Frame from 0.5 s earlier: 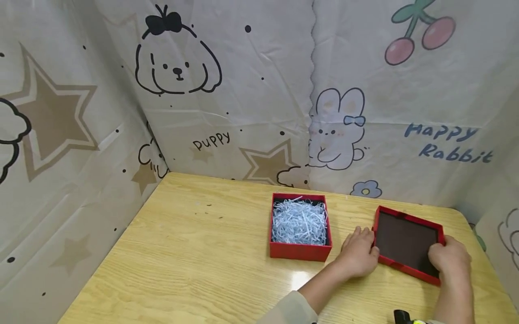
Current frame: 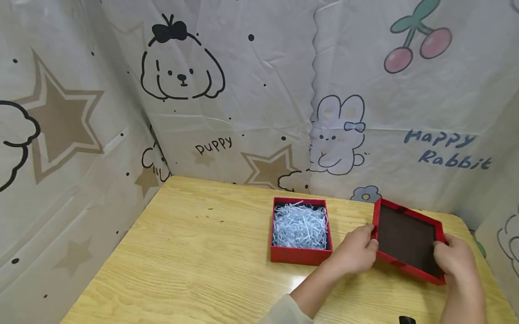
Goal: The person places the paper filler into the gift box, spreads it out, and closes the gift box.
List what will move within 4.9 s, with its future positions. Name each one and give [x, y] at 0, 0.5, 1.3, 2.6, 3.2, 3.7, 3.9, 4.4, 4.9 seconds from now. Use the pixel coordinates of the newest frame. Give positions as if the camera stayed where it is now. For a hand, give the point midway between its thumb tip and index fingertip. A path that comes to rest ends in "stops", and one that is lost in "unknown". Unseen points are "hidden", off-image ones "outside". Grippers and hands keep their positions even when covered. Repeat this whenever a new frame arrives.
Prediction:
red gift box lid with ribbon bow: [408, 241] [393, 223] [328, 213] [309, 200] [305, 207] [299, 215] [300, 220] stops
left hand: [372, 231] [357, 214] [293, 206] [275, 206] [281, 212] [280, 227] [280, 232] stops

